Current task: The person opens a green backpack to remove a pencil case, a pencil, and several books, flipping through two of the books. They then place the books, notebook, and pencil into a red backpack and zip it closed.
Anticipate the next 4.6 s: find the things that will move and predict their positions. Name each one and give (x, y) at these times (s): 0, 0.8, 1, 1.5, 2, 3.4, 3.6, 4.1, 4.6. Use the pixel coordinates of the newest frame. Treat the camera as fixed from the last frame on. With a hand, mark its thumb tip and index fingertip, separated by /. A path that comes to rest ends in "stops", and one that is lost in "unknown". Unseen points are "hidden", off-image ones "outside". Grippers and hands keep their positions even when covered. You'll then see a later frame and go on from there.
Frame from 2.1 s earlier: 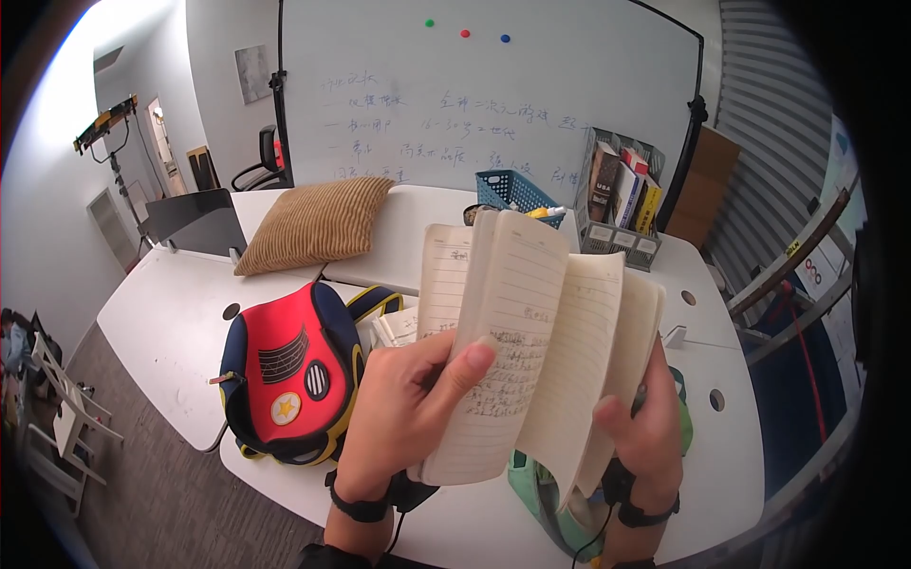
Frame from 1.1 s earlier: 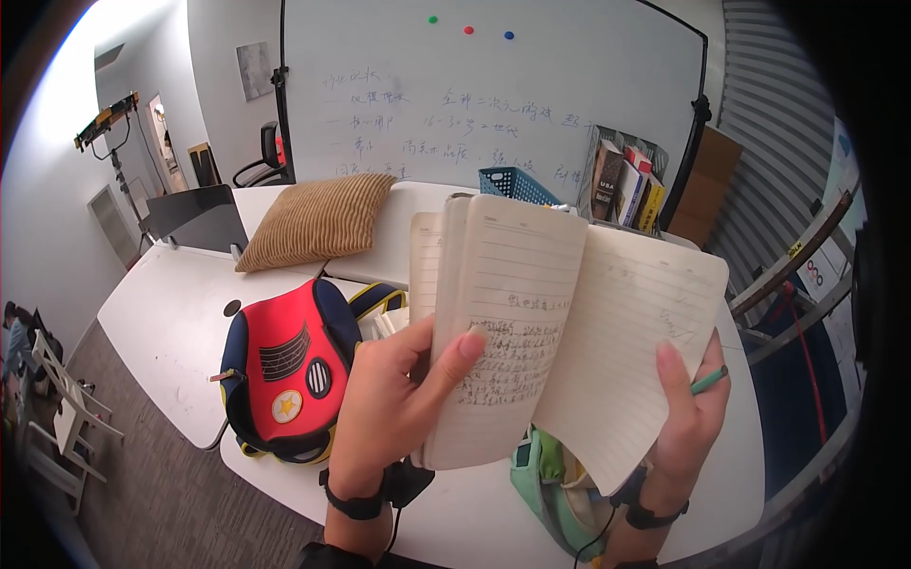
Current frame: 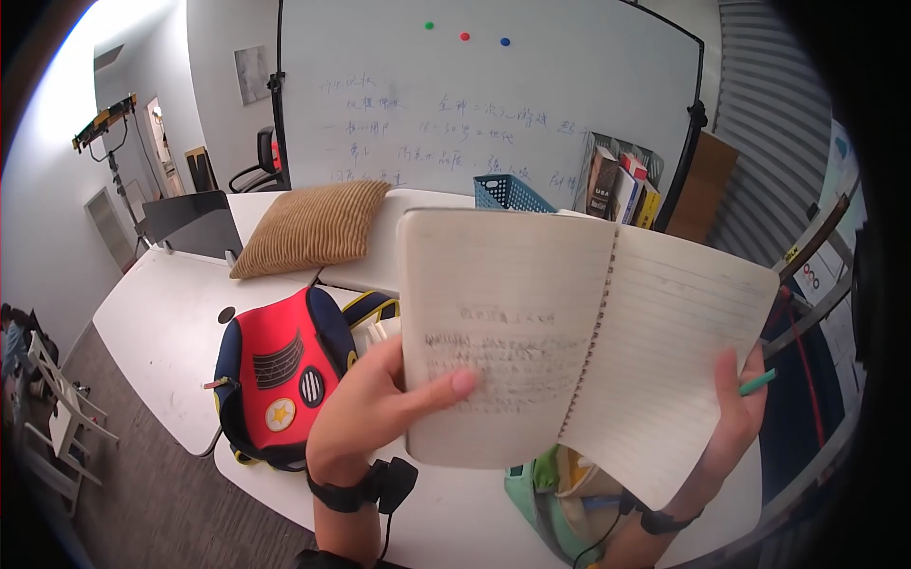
purple spiral notebook: (576, 349) (459, 319) (475, 320) (476, 315) (550, 315) (552, 281) (556, 281) (559, 288) (557, 288)
green pencil: (754, 384) (647, 396) (595, 430) (662, 385) (659, 399) (644, 434) (642, 435) (635, 432) (645, 431)
left hand: (472, 369)/(468, 329) (417, 321)/(445, 313) (431, 330)/(459, 322) (436, 342)/(457, 328) (488, 340)/(461, 282) (491, 352)/(490, 315) (494, 349)/(491, 309) (497, 360)/(499, 319) (495, 359)/(493, 315)
right hand: (726, 350)/(717, 307) (761, 412)/(682, 429) (674, 444)/(615, 431) (691, 398)/(623, 358) (603, 366)/(595, 327) (599, 401)/(621, 392) (598, 403)/(620, 393) (591, 395)/(609, 386) (601, 395)/(616, 387)

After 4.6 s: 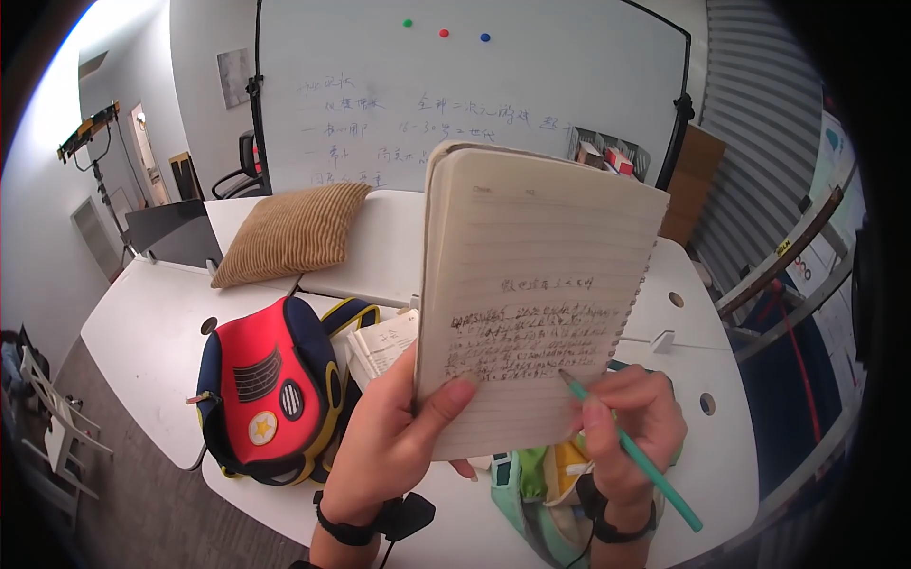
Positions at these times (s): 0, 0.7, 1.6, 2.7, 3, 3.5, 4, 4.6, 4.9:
purple spiral notebook: (534, 302) (525, 305) (497, 304) (535, 349) (541, 368) (526, 377) (522, 394) (459, 334) (467, 371)
green pencil: (632, 451) (632, 454) (699, 468) (657, 424) (673, 438) (614, 420) (637, 418) (588, 468) (617, 437)
left hand: (467, 381)/(466, 330) (463, 378)/(462, 330) (448, 380)/(451, 335) (516, 411)/(514, 387) (507, 392)/(521, 380) (523, 419)/(507, 358) (513, 416)/(514, 373) (423, 360)/(409, 349) (416, 364)/(425, 319)
right hand: (584, 414)/(600, 404) (584, 414)/(598, 407) (670, 392)/(678, 389) (617, 360)/(584, 346) (632, 378)/(572, 356) (562, 377)/(562, 344) (586, 369)/(553, 351) (528, 446)/(609, 327) (547, 417)/(558, 338)

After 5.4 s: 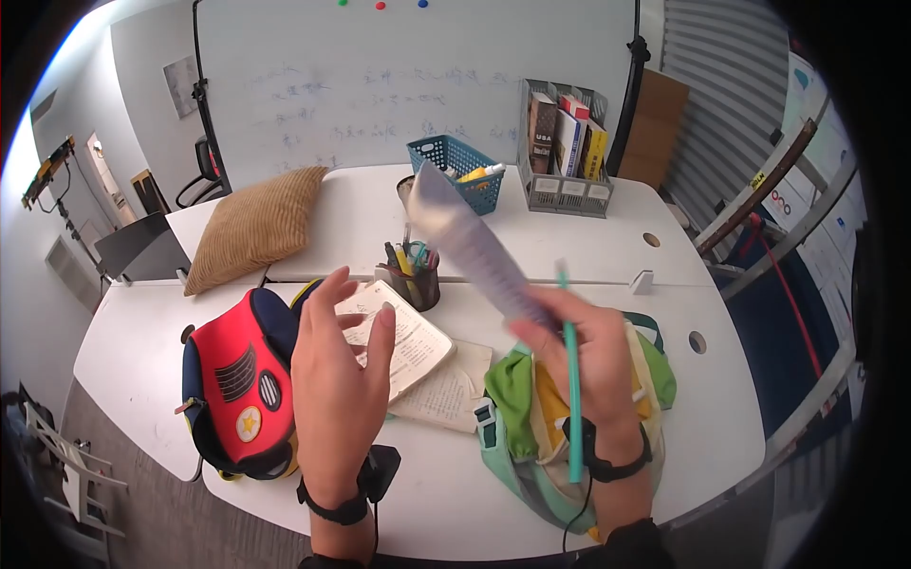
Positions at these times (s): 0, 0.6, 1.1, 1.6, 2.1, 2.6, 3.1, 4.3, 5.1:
purple spiral notebook: (477, 253) (457, 364) stops
green pencil: (572, 381) (645, 396) (565, 490) (567, 487) (583, 488) (579, 525) (569, 512) (486, 531) (528, 308)
orange and blue paperback book: hidden hidden (585, 463) (583, 456) (612, 450) (595, 485) (596, 471) (416, 322) (434, 254)
left hand: (386, 310)/(347, 280) (438, 354)/(415, 326) (408, 386)/(390, 335) (403, 402)/(380, 344) (389, 396)/(365, 340) (395, 397)/(373, 340) (398, 411)/(376, 348) (367, 304)/(401, 285) (493, 359)/(386, 251)
right hand: (519, 318)/(527, 293) (603, 333)/(580, 302) (578, 485)/(593, 482) (594, 466)/(592, 438) (618, 463)/(621, 442) (603, 503)/(610, 483) (594, 489)/(602, 463) (514, 436)/(512, 419) (468, 302)/(473, 305)

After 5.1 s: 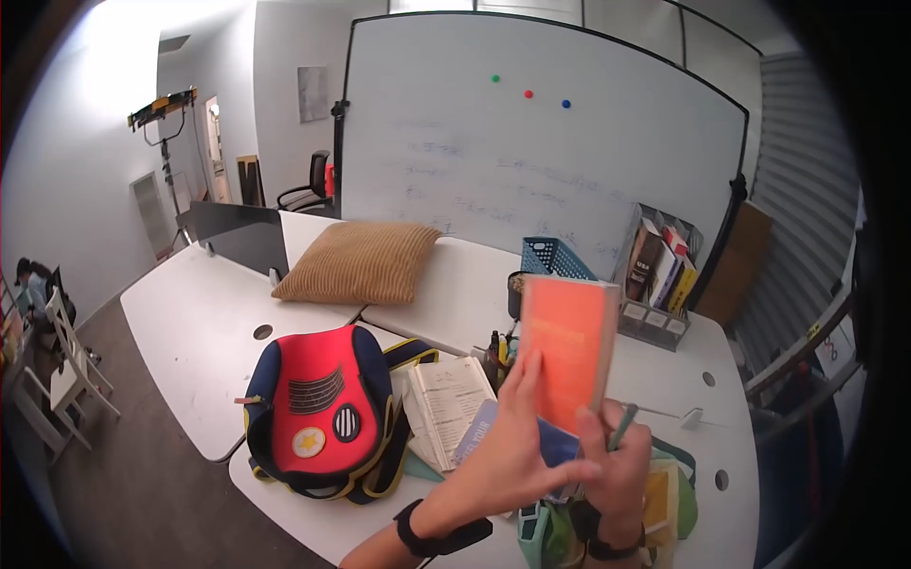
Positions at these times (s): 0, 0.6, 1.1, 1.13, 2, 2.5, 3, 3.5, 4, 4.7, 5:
green pencil: (622, 427) (686, 399) (695, 398) (695, 395) (716, 405) (706, 402) (684, 406) (707, 401) (715, 395) stops
orange and blue paperback book: (564, 367) (556, 370) (531, 354) (532, 351) (565, 362) (562, 357) (566, 374) (561, 369) (550, 366) stops
left hand: (587, 459)/(530, 354) (508, 386)/(503, 348) (459, 374)/(456, 342) (461, 377)/(458, 344) (521, 405)/(466, 328) (484, 380)/(481, 358) (548, 437)/(538, 375) (507, 406)/(512, 387) (466, 388)/(471, 361) (467, 391)/(464, 354) (469, 389)/(468, 354)
right hand: (584, 413)/(580, 414) (630, 391)/(608, 400) (644, 389)/(623, 385) (641, 391)/(621, 384) (653, 416)/(639, 381) (654, 396)/(634, 371) (639, 404)/(603, 401) (663, 399)/(633, 394) (676, 397)/(647, 380) (669, 398)/(639, 381) (671, 398)/(640, 380)

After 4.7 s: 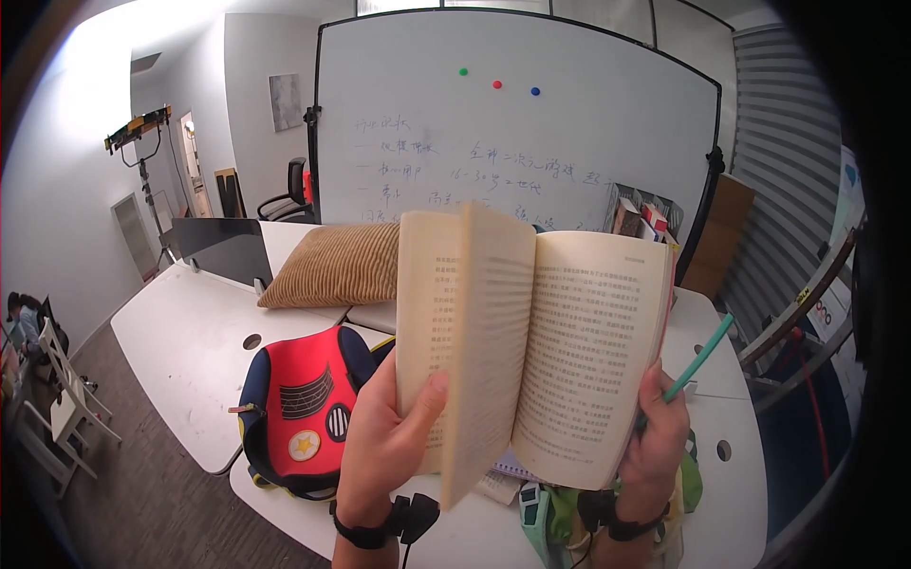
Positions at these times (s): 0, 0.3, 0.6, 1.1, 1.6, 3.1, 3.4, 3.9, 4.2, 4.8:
green pencil: (696, 361) (698, 360) (696, 361) (674, 364) (684, 376) (663, 376) (656, 378) (692, 367) (704, 374) (709, 476)
orange and blue paperback book: (527, 349) (529, 350) (530, 352) (530, 345) (545, 361) (567, 355) (561, 343) (579, 361) (579, 362) (524, 326)
left hand: (446, 376)/(441, 340) (447, 373)/(445, 340) (447, 373)/(446, 340) (485, 414)/(466, 351) (541, 431)/(492, 340) (546, 413)/(499, 347) (537, 414)/(492, 350) (559, 445)/(546, 377) (557, 453)/(542, 378) (533, 413)/(502, 358)
right hand: (654, 369)/(622, 355) (656, 369)/(622, 353) (655, 371)/(617, 358) (628, 367)/(599, 357) (631, 373)/(601, 370) (630, 387)/(631, 349) (599, 392)/(605, 358) (629, 389)/(622, 349) (640, 382)/(633, 350) (739, 451)/(667, 429)

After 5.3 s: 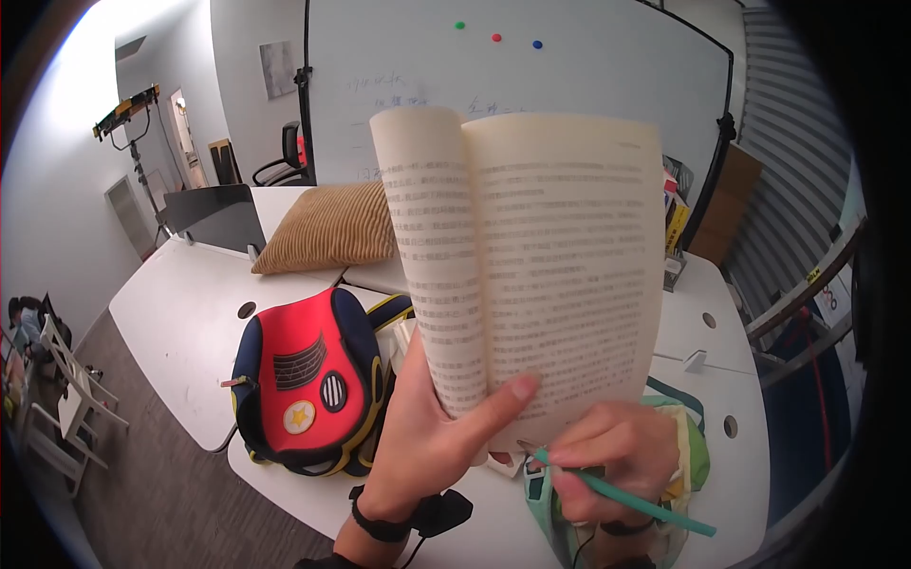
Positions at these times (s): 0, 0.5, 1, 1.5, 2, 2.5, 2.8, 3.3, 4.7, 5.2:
green pencil: (621, 494) (596, 502) (605, 504) (620, 500) (630, 494) (638, 497) (655, 486) (707, 451) (699, 440) (729, 427)
orange and blue paperback book: (522, 277) (516, 274) (522, 269) (526, 270) (527, 271) (526, 271) (519, 271) (493, 265) (626, 295) (648, 294)
left hand: (535, 380)/(494, 313) (533, 385)/(486, 312) (533, 388)/(485, 315) (536, 390)/(488, 315) (536, 391)/(487, 314) (536, 390)/(484, 317) (538, 387)/(487, 316) (506, 364)/(449, 293) (583, 528)/(631, 427) (534, 424)/(562, 355)
right hand: (550, 464)/(562, 453) (527, 462)/(551, 459) (534, 456)/(558, 456) (538, 450)/(561, 450) (543, 454)/(566, 453) (552, 452)/(577, 453) (563, 458)/(590, 453) (687, 391)/(674, 392) (692, 347)/(670, 315) (700, 329)/(680, 304)

